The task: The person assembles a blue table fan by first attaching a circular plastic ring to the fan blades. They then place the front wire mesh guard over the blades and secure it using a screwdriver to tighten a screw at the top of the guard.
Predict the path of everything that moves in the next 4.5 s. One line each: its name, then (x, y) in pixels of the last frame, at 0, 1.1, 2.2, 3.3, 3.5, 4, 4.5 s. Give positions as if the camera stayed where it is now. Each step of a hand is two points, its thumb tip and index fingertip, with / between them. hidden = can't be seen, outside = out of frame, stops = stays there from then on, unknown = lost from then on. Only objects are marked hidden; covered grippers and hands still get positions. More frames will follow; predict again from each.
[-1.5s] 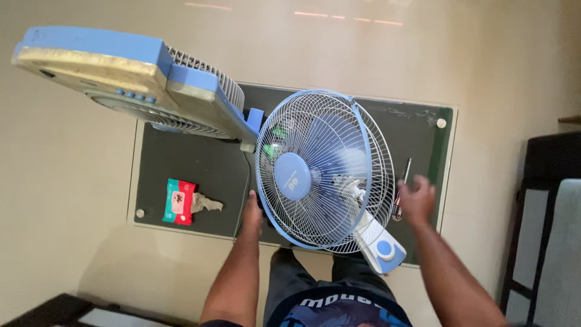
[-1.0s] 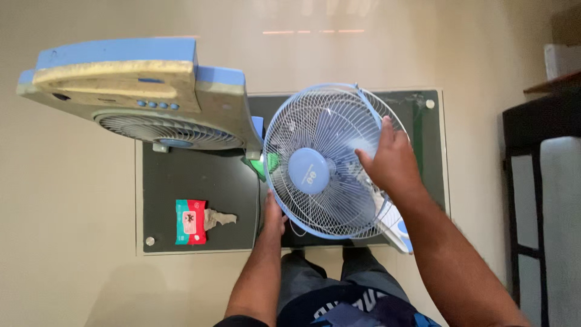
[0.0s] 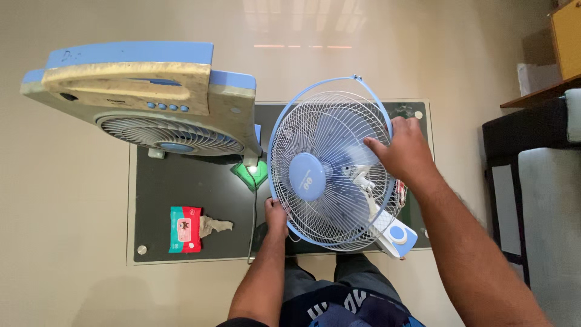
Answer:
blue and white table fan with round wire guard: (330, 174) (342, 164) (348, 160) stops
thin blue plastic ring: (333, 163) (347, 156) (356, 155) stops
right hand: (366, 142)/(392, 130) (397, 136)/(413, 129) (423, 123)/(419, 117) (421, 125)/(417, 120) (423, 126)/(418, 122) (421, 136)/(418, 131) (425, 137)/(418, 136)

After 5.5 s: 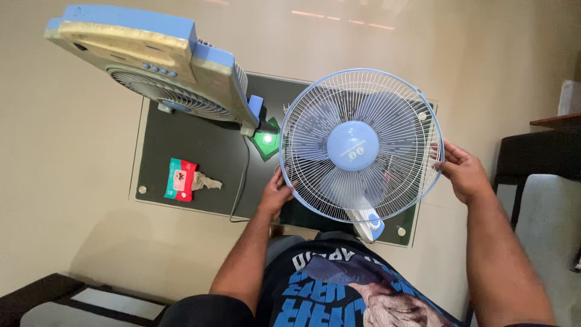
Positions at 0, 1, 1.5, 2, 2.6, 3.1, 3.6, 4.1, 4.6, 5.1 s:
left hand: (295, 185)/(283, 166) (287, 188)/(280, 169) (287, 187)/(284, 169) (283, 182)/(285, 170) (279, 169)/(285, 171) (281, 153)/(285, 155) (285, 128)/(288, 132) (295, 105)/(293, 113) (301, 96)/(301, 110) (308, 86)/(305, 94)
right hand: (438, 166)/(438, 142) (429, 175)/(433, 149) (430, 176)/(434, 149) (431, 174)/(434, 149) (438, 159)/(434, 144) (440, 120)/(436, 121) (410, 72)/(409, 72) (401, 66)/(402, 73) (399, 64)/(398, 74) (400, 63)/(396, 73)

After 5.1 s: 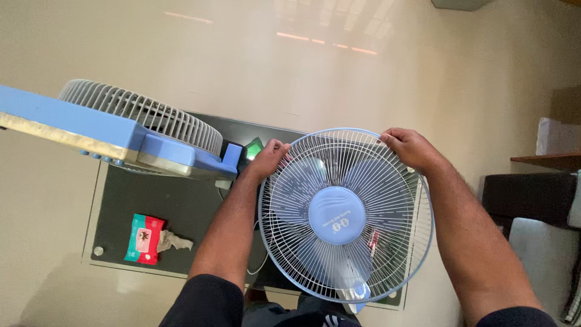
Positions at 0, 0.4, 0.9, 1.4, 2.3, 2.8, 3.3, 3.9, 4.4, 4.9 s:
blue and white table fan with round wire guard: (340, 216) (340, 217) (330, 230) (334, 233) (336, 233) (336, 239) (330, 236) (327, 236) (325, 232) (323, 230)
thin blue plastic ring: (346, 215) (347, 217) (335, 228) (337, 232) (335, 229) (335, 235) (330, 231) (326, 231) (326, 227) (324, 225)
screwdriver with red and white handle: (375, 233) (375, 233) (375, 233) (375, 233) (375, 237) (394, 229) (414, 244) (403, 235) (397, 231) (397, 231)
left hand: (286, 146)/(284, 152) (292, 143)/(292, 152) (282, 157)/(279, 153) (344, 167)/(339, 143) (381, 190)/(383, 172) (384, 193)/(384, 173) (381, 189)/(383, 172) (378, 189)/(381, 174) (378, 186)/(379, 170) (375, 184)/(378, 169)
right hand: (383, 137)/(379, 143) (382, 139)/(379, 145) (401, 186)/(398, 179) (392, 194)/(393, 188) (369, 245)/(378, 246) (397, 248)/(392, 240) (415, 272)/(420, 257) (415, 260)/(417, 247) (410, 258)/(413, 249) (404, 265)/(412, 255)

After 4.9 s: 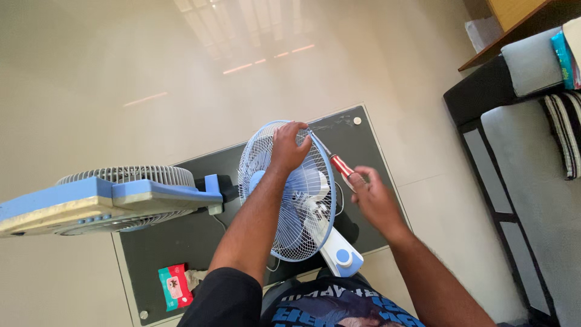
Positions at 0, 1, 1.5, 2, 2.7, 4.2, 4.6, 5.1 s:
right hand: (350, 181)/(357, 172) (347, 190)/(360, 178) (351, 179)/(351, 181) (350, 174)/(345, 178) (349, 179)/(354, 170) (350, 176)/(350, 180) (350, 177)/(353, 178) (352, 170)/(348, 177)

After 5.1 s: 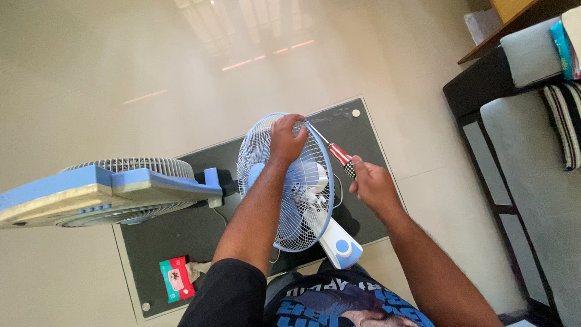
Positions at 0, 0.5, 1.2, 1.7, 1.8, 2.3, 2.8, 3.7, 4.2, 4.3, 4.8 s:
blue and white table fan with round wire guard: (290, 186) (290, 186) (291, 186) (291, 185) (290, 185) (290, 185) (295, 183) (309, 167) (320, 171) stops
thin blue plastic ring: (288, 183) (289, 182) (288, 183) (288, 182) (288, 181) (289, 181) (293, 180) (314, 165) (322, 171) stops
screwdriver with red and white handle: (335, 149) (336, 149) (335, 147) (336, 148) (335, 148) (334, 151) (355, 141) (380, 109) (392, 117) stops
left hand: (304, 128)/(303, 119) (305, 127)/(303, 119) (305, 127)/(302, 119) (305, 126)/(303, 118) (305, 126)/(303, 118) (306, 126)/(304, 117) (289, 138)/(282, 126) (252, 212)/(256, 208) (256, 211)/(257, 207) (257, 212)/(257, 209) (247, 195)/(251, 192)
right hand: (351, 161)/(347, 168) (347, 166)/(357, 160) (349, 166)/(358, 165) (349, 162)/(353, 167) (350, 162)/(353, 163) (345, 165)/(340, 168) (340, 163)/(353, 163) (375, 132)/(378, 127) (386, 137)/(385, 130) stops

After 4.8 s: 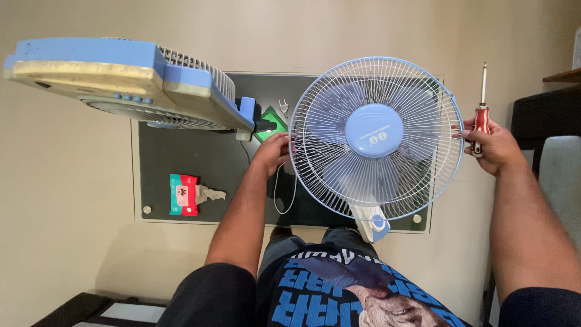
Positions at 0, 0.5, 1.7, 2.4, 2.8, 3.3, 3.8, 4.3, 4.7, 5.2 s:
blue and white table fan with round wire guard: (375, 137) (371, 153) (359, 158) (347, 164) (343, 164) stops
thin blue plastic ring: (377, 139) (375, 152) (366, 155) (352, 163) (346, 162) (344, 161) stops
screwdriver with red and white handle: (481, 111) (475, 104) (450, 100) (410, 120) (402, 115) (419, 131) (415, 134) (416, 127) stops
left hand: (288, 137)/(292, 136) (290, 158)/(290, 153) (285, 131)/(290, 131) (341, 94)/(350, 79) (364, 96)/(371, 92) (371, 97)/(375, 91) (373, 95)/(373, 92) (370, 96)/(372, 91) stops
right hand: (464, 132)/(465, 122) (459, 130)/(460, 119) (447, 130)/(442, 112) (408, 146)/(410, 131) (398, 141)/(401, 126) (421, 153)/(429, 139) (420, 151)/(425, 139) (439, 144)/(442, 136) (444, 147)/(442, 149) (452, 144)/(440, 161)

